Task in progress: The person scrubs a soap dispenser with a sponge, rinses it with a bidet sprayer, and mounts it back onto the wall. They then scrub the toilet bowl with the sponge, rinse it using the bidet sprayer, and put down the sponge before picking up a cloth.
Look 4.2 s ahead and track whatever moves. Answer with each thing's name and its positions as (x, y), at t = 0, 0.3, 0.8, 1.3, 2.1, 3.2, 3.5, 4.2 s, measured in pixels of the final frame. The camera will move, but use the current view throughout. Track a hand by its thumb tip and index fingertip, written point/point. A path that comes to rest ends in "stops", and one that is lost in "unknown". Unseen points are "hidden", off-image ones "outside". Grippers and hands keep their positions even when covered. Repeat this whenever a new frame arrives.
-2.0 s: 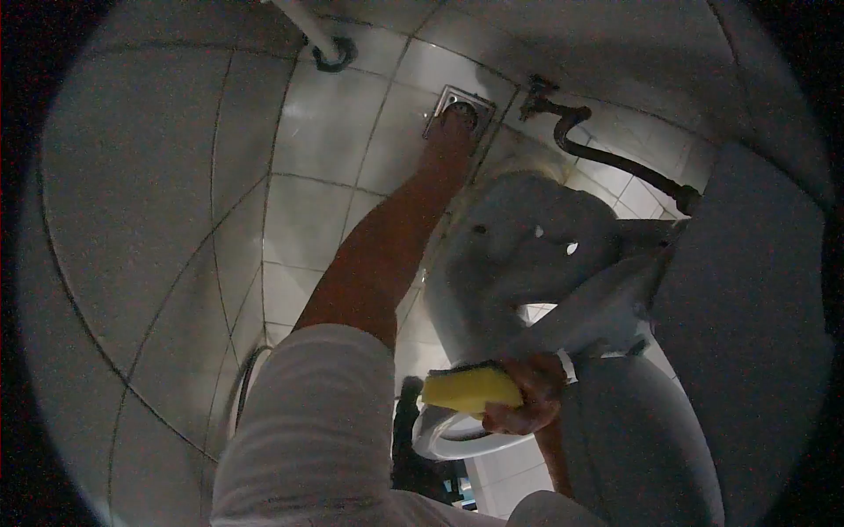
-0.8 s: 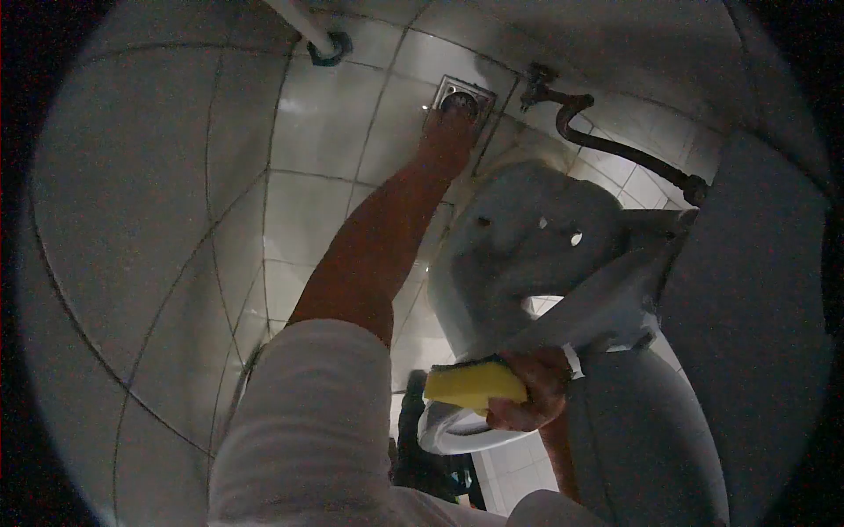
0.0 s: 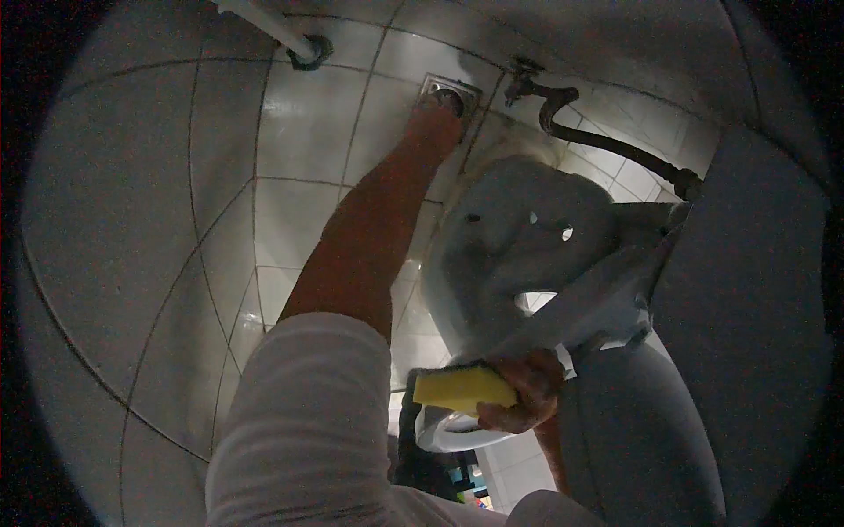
yellow sponge with green scouring side: (463, 389) (465, 387) (463, 383) (468, 391) (481, 337) (490, 481) (441, 509) (374, 511)
left hand: (449, 124)/(448, 115) (449, 130)/(446, 123) (430, 95)/(426, 95) (440, 98)/(434, 99) (367, 294)/(372, 281) (565, 481)/(566, 475) (582, 482)/(581, 477) outside
right hand: (477, 398)/(482, 395) (477, 398)/(480, 405) (477, 396)/(479, 397) (485, 406)/(485, 386) (493, 335)/(498, 334) (491, 482)/(497, 480) (442, 510)/(449, 507) (377, 512)/(374, 511)

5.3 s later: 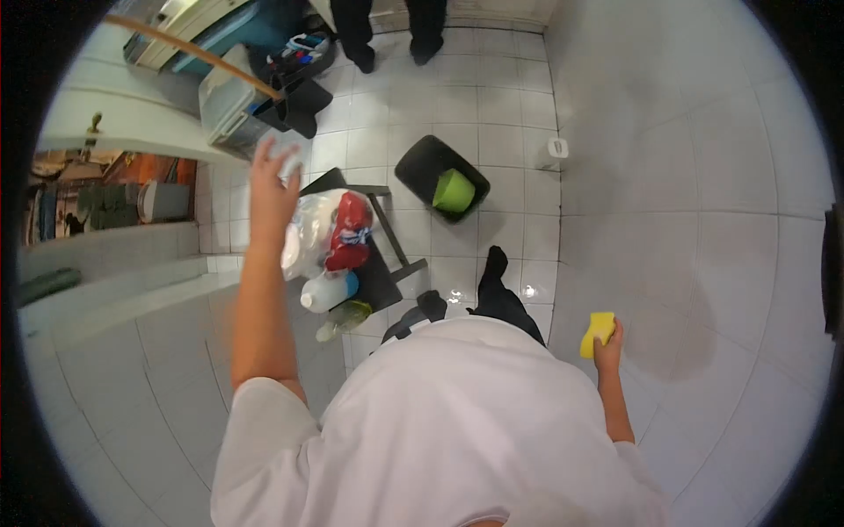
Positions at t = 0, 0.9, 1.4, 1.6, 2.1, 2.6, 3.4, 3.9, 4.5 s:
yellow sponge with green scouring side: (599, 333) (558, 141) (521, 164) (517, 169) (514, 152) (514, 130) (361, 416) (342, 484) outside
translucent white soap dispenser: (551, 154) (551, 154) (554, 162) (548, 161) (549, 144) (556, 116) (407, 373) (377, 407) (386, 486)
left hand: (297, 164)/(295, 142) (531, 144)/(519, 133) (521, 162)/(506, 159) (519, 168)/(504, 166) (514, 155)/(492, 141) (511, 130)/(511, 119) (426, 397)/(373, 405) (386, 450)/(351, 469) (372, 513)/outside
right hand: (599, 334)/(616, 316) (564, 140)/(575, 127) (553, 144)/(567, 134) (545, 150)/(558, 138) (563, 151)/(556, 134) (567, 120)/(548, 100) (404, 430)/(366, 454) (334, 490)/(325, 488) outside

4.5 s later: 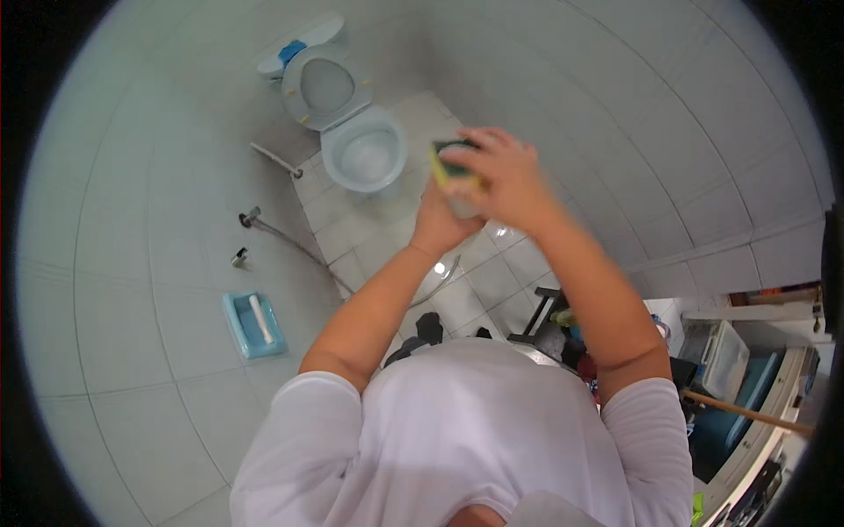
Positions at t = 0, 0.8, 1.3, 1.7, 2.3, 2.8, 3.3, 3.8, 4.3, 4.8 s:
yellow sponge with green scouring side: (455, 162) (393, 147) (408, 105) (391, 165) (349, 90) (407, 105) (388, 81) (399, 106) (383, 89) (405, 136)
translucent white soap dispenser: (463, 199) (382, 160) (383, 160) (361, 130) (392, 151) (376, 125) (346, 127) (340, 109) (345, 90) (353, 82)
left hand: (491, 214)/(460, 162) (402, 183)/(364, 144) (403, 183)/(364, 141) (368, 121)/(347, 105) (382, 118)/(361, 104) (368, 111)/(363, 101) (343, 105)/(318, 90) (343, 93)/(316, 68) (395, 141)/(346, 112) (388, 132)/(344, 110)
right hand: (464, 174)/(457, 144) (405, 156)/(391, 138) (406, 122)/(400, 99) (401, 170)/(375, 149) (363, 114)/(339, 91) (377, 103)/(394, 72) (366, 64)/(387, 59) (355, 123)/(400, 73) (352, 105)/(391, 54) (414, 141)/(410, 126)

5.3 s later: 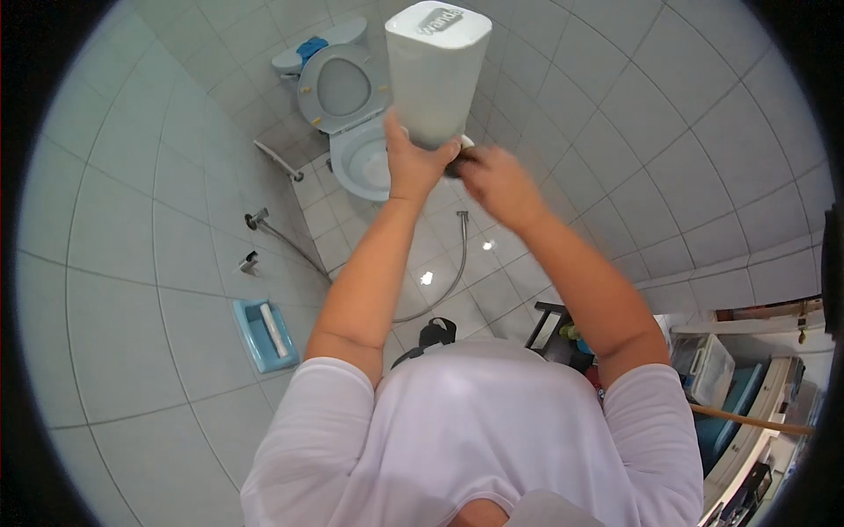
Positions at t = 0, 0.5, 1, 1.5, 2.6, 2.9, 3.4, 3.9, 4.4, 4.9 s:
yellow sponge with green scouring side: (460, 163) (479, 140) (492, 158) (523, 94) (462, 74) (458, 81) (468, 99) (418, 108) (413, 58) (412, 71)
translucent white soap dispenser: (434, 82) (451, 74) (431, 84) (404, 73) (420, 81) (393, 81) (348, 84) (340, 73) (382, 101) (405, 138)
left hand: (456, 138)/(405, 103) (448, 128)/(403, 86) (384, 99)/(386, 54) (403, 127)/(376, 81) (444, 98)/(415, 81) (401, 100)/(407, 95) (348, 79)/(373, 75) (339, 67)/(363, 61) (415, 143)/(363, 107) (410, 178)/(362, 141)
right hand: (478, 169)/(471, 158) (470, 126)/(476, 110) (487, 138)/(491, 123) (530, 69)/(543, 66) (463, 69)/(478, 53) (456, 77)/(461, 71) (477, 77)/(479, 77) (413, 107)/(422, 87) (413, 28)/(411, 33) (412, 70)/(414, 60)

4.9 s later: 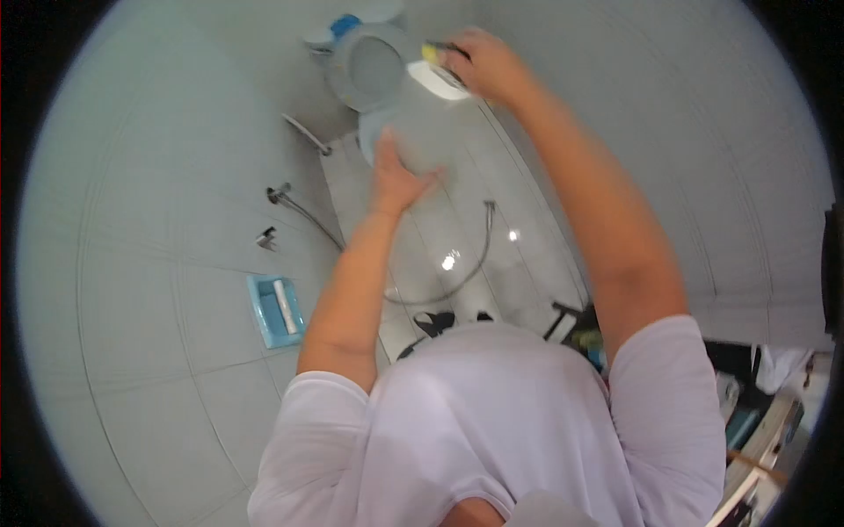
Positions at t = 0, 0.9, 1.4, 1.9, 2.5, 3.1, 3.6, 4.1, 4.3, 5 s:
yellow sponge with green scouring side: (443, 55) (596, 298) (557, 280) (523, 257) hidden hidden hidden hidden hidden hidden
translucent white soap dispenser: (433, 125) (422, 182) (402, 190) (393, 216) (378, 231) (379, 209) (378, 209) (378, 209) (372, 215) (359, 228)
metal bidet sprayer with hose: (489, 212) (489, 212) (489, 212) (489, 212) (473, 205) (402, 219) (394, 221) (397, 226) (398, 231) (408, 241)
left hand: (435, 167)/(387, 125) (437, 195)/(411, 183) (417, 201)/(390, 190) (407, 222)/(385, 218) (393, 235)/(369, 236) (390, 218)/(369, 217) (387, 221)/(365, 218) (389, 219)/(367, 216) (384, 215)/(362, 218) (361, 221)/(354, 234)
right hand: (443, 54)/(447, 43) (604, 292)/(617, 292) (564, 273)/(576, 267) (516, 235)/(523, 225) (469, 208)/(470, 206) (402, 223)/(407, 224) (395, 223)/(401, 224) (396, 231)/(403, 229) (396, 237)/(403, 233) (405, 252)/(414, 246)

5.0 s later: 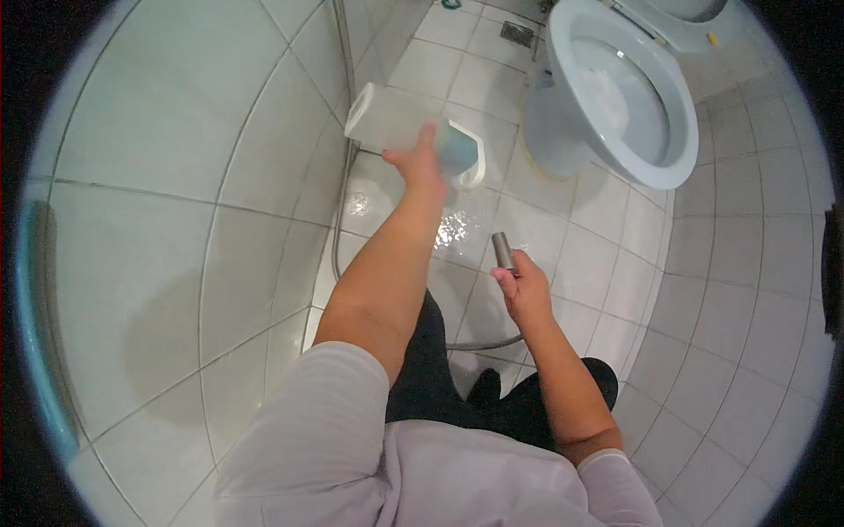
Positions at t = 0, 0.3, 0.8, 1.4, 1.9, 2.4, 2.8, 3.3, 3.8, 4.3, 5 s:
translucent white soap dispenser: (414, 133) (407, 129) (410, 111) (453, 131) (475, 147) (476, 144) (479, 128) (456, 130) (434, 146) (425, 139) (489, 165)
metal bidet sprayer with hose: (504, 254) (487, 261) (492, 259) (528, 248) (537, 184) (526, 186) (533, 202) (495, 240) (516, 261) (509, 249) (516, 256)
left hand: (433, 123)/(395, 136) (434, 122)/(388, 126) (442, 117)/(382, 110) (435, 110)/(435, 106) (437, 113)/(475, 128) (460, 125)/(466, 130) (483, 156)/(449, 112) (471, 128)/(419, 114) (404, 123)/(402, 157) (413, 117)/(379, 152) (493, 185)/(473, 137)
right hand: (481, 275)/(502, 270) (469, 277)/(494, 270) (475, 276)/(496, 265) (515, 262)/(522, 252) (523, 200)/(533, 193) (520, 203)/(529, 192) (505, 227)/(523, 210) (476, 264)/(500, 248) (502, 278)/(519, 261) (489, 263)/(513, 259) (503, 275)/(513, 262)

